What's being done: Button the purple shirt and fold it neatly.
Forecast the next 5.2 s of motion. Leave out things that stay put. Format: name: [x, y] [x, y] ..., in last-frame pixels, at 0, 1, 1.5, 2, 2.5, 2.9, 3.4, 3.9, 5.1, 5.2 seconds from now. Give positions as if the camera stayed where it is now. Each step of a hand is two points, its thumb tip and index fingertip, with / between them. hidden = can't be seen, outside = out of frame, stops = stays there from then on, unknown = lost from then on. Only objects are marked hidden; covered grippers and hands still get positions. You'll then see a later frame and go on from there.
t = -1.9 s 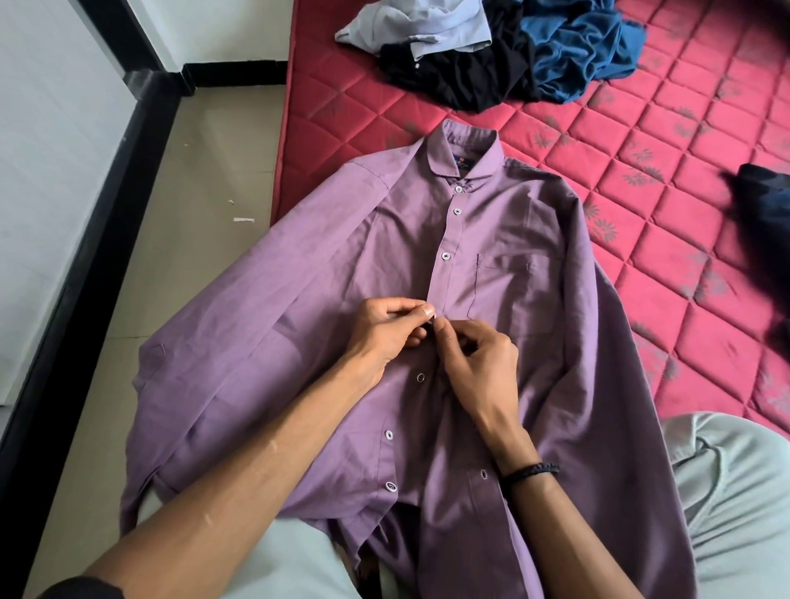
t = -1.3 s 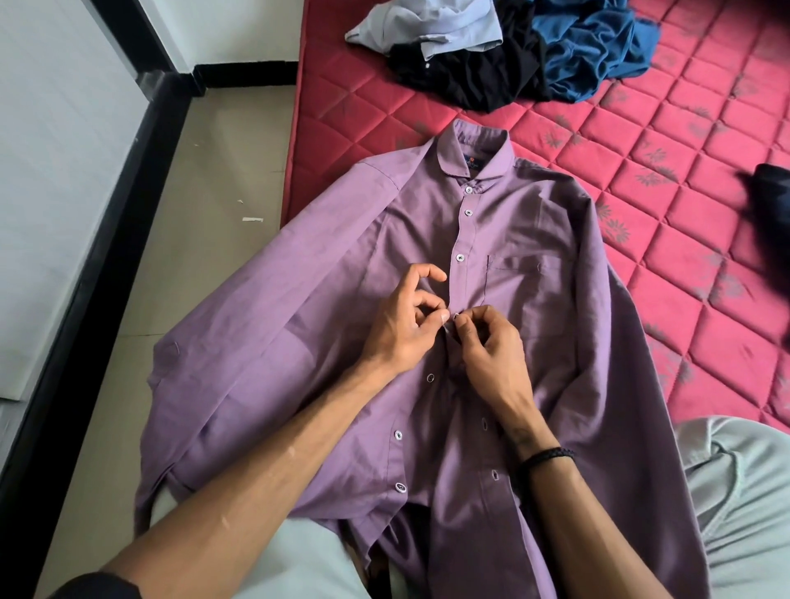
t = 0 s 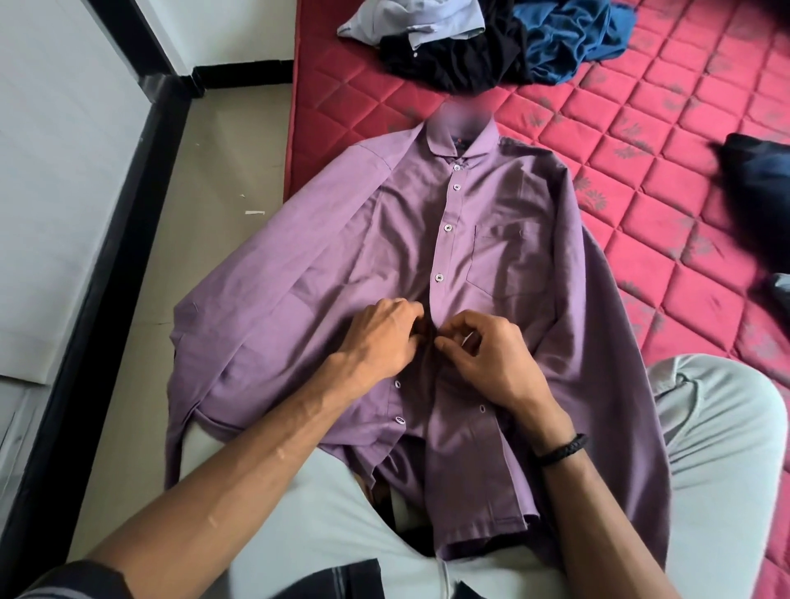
left hand: [419, 337]/[415, 327] [425, 327]/[425, 323] [423, 323]/[422, 318] [421, 332]/[424, 328] [421, 328]/[421, 325] [418, 325]/[417, 321] [415, 324]/[415, 319] [414, 324]/[413, 321] [417, 320]/[411, 319] [409, 321]/[409, 317]
right hand: [440, 341]/[445, 338] [438, 318]/[442, 320] [445, 318]/[445, 321] [433, 329]/[439, 332] [434, 330]/[432, 332] [438, 325]/[433, 329] [434, 334]/[431, 334] [429, 321]/[424, 339] [420, 342]/[420, 332] [423, 338]/[422, 331]

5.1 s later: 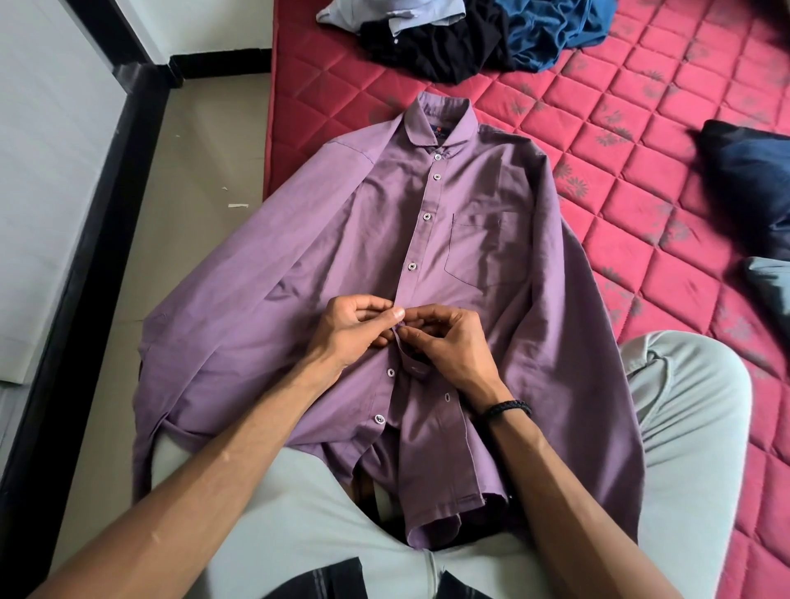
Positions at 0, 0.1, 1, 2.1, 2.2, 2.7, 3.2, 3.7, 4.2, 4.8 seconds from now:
left hand: [399, 310]/[393, 309] [391, 311]/[390, 307] [389, 319]/[379, 308] [394, 372]/[388, 367] [389, 372]/[385, 364] [373, 372]/[376, 365] [391, 362]/[394, 352] [387, 361]/[379, 344] [383, 360]/[373, 346] [395, 351]/[390, 353]
right hand: [403, 331]/[402, 321] [405, 328]/[404, 320] [398, 331]/[400, 326] [416, 382]/[423, 373] [418, 377]/[425, 374] [408, 372]/[415, 373] [403, 364]/[404, 358] [400, 362]/[401, 361] [403, 356]/[396, 373] [388, 363]/[397, 371]

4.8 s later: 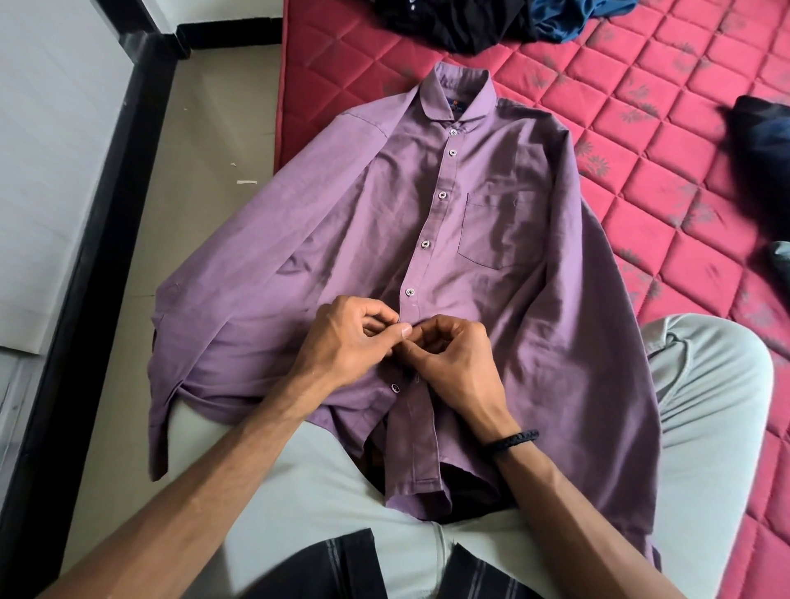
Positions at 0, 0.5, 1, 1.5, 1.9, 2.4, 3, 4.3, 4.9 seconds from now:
purple button-up shirt: [417, 269] [419, 264] [435, 234] [430, 237] [422, 252] stops
left hand: [408, 328]/[402, 329] [405, 293]/[404, 284] [424, 256]/[426, 248] [407, 275]/[400, 275] [400, 327]/[405, 309] [414, 305]/[416, 300] [409, 312]/[411, 307] [404, 307]/[407, 309] [414, 298]/[416, 311]
right hand: [400, 340]/[409, 348] [408, 304]/[413, 317] [432, 260]/[434, 272] [433, 254]/[444, 288] [403, 308]/[432, 326] [441, 304]/[442, 321] [426, 314]/[435, 321] [424, 307]/[417, 315] [419, 309]/[420, 313]

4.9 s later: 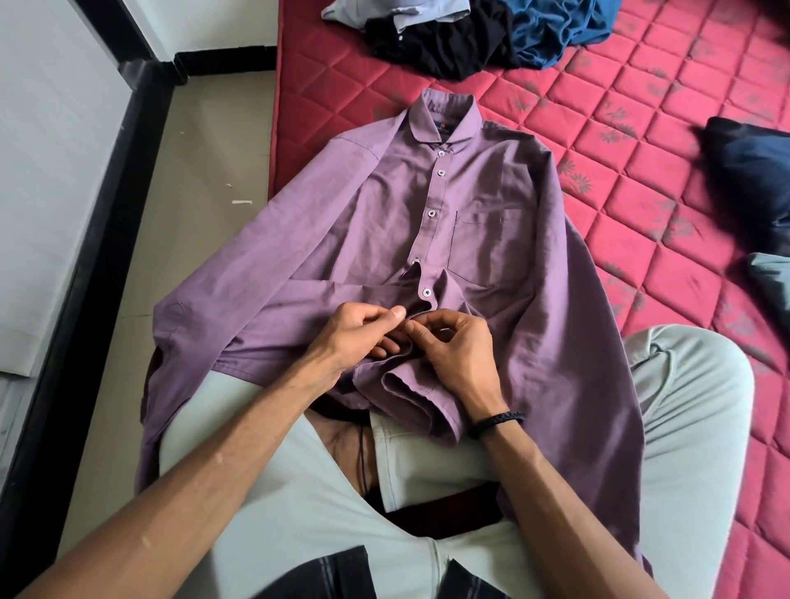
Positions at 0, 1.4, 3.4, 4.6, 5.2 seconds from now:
purple button-up shirt: [413, 264] [413, 262] [441, 35] outside outside
left hand: [406, 313]/[408, 327] [394, 307]/[398, 313] outside unknown
right hand: [411, 324]/[412, 328] [405, 320]/[408, 320] outside unknown

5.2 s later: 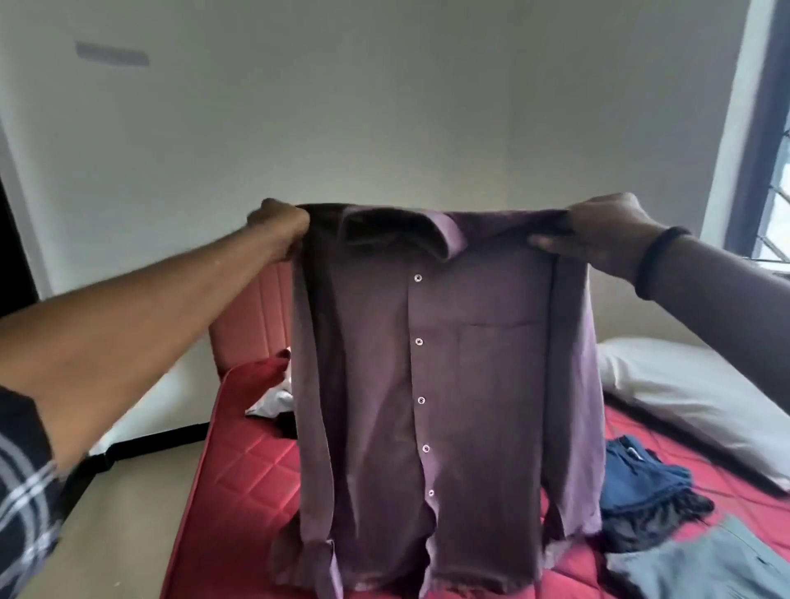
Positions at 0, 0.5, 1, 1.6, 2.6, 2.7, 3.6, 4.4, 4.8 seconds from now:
purple button-up shirt: [432, 401] [462, 410] [488, 418] [379, 524] [368, 555] [359, 558] [380, 563] [384, 575] [385, 575]

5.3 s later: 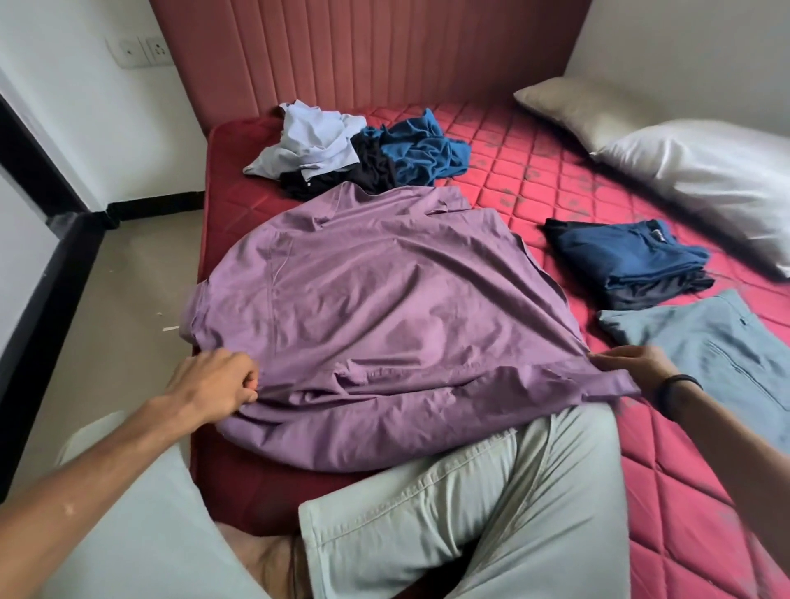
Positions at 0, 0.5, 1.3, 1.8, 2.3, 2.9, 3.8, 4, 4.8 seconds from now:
purple button-up shirt: [395, 315] [388, 327] [380, 311] [374, 313] [379, 292] [395, 293] [391, 301] [387, 302] [400, 301]
left hand: [254, 395]/[244, 387] [275, 416]/[259, 411] [261, 238]/[248, 248] [269, 212]/[254, 204] [308, 268]/[293, 248] [248, 438]/[276, 369] [221, 419]/[257, 382] [206, 429]/[244, 395] [197, 410]/[225, 388]
right hand: [594, 362]/[597, 364] [592, 370]/[598, 361] [490, 223]/[498, 206] [493, 200]/[499, 198] [500, 278]/[516, 255] [528, 370]/[517, 319] [688, 402]/[681, 400] [617, 407]/[596, 398] [587, 376]/[580, 359]

